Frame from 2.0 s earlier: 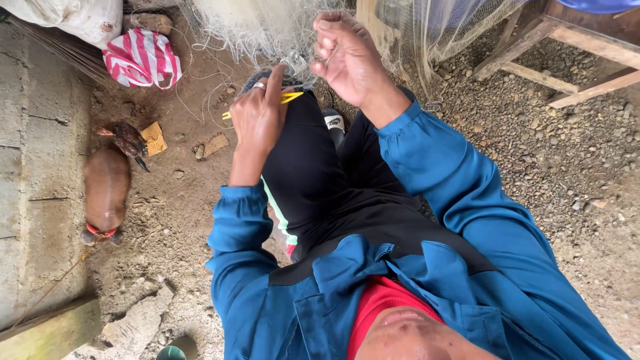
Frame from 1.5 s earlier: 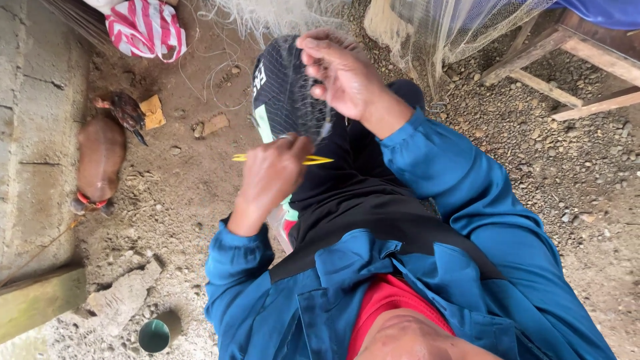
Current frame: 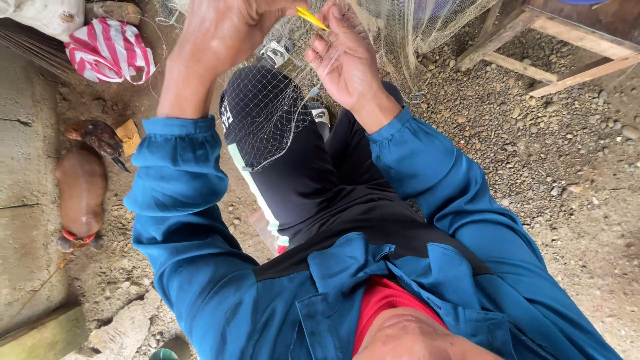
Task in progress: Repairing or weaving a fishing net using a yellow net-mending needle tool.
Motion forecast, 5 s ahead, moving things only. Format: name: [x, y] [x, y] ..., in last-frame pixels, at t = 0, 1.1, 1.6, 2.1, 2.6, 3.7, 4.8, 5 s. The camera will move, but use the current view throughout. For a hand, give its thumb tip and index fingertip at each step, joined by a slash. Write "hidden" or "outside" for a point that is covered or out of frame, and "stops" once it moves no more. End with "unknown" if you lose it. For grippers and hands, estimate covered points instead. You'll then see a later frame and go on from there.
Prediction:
yellow net-mending needle: hidden [242, 173] [217, 132] [171, 93] [169, 87] [273, 50] [355, 74] [277, 49]
white mesh fishing net: [290, 95] [301, 95] [296, 101] [292, 102] [291, 102] [297, 103] [307, 125] [294, 100]
right hand: [333, 16]/[326, 17] [329, 32]/[325, 30] [328, 36]/[328, 33] [316, 44]/[336, 51] [312, 40]/[318, 41] [310, 42]/[316, 50] [312, 43]/[343, 57] [309, 42]/[333, 54]

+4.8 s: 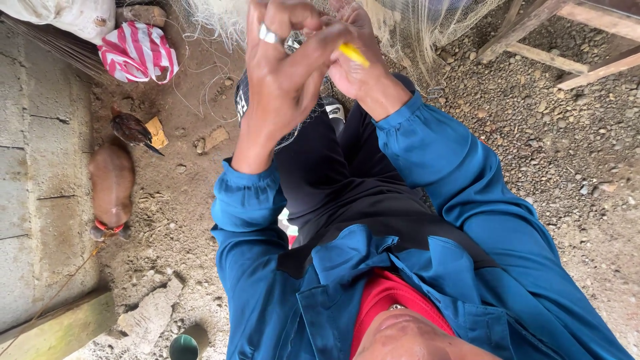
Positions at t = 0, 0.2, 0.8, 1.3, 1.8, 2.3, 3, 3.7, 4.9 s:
yellow net-mending needle: [346, 49] [262, 21] [265, 17] [280, 79] [243, 50] [261, 39] [262, 40] [263, 41] [307, 120]
white mesh fishing net: [310, 110] [295, 84] [297, 85] [314, 72] [300, 93] [277, 87] [283, 88] [282, 90] [289, 83]
left hand: [318, 35]/[334, 27] [253, 26]/[276, 18] [251, 4]/[262, 21] [315, 73]/[331, 75] [281, 52]/[295, 55] [213, 28]/[274, 25] [246, 45]/[290, 58] [283, 58]/[284, 59] [348, 143]/[350, 135]
right hand: [314, 27]/[345, 40] [310, 26]/[333, 37] [307, 32]/outside [303, 35]/outside [299, 38]/outside [286, 45]/[262, 3] [282, 48]/[269, 12] [278, 49]/outside [291, 59]/[272, 11]

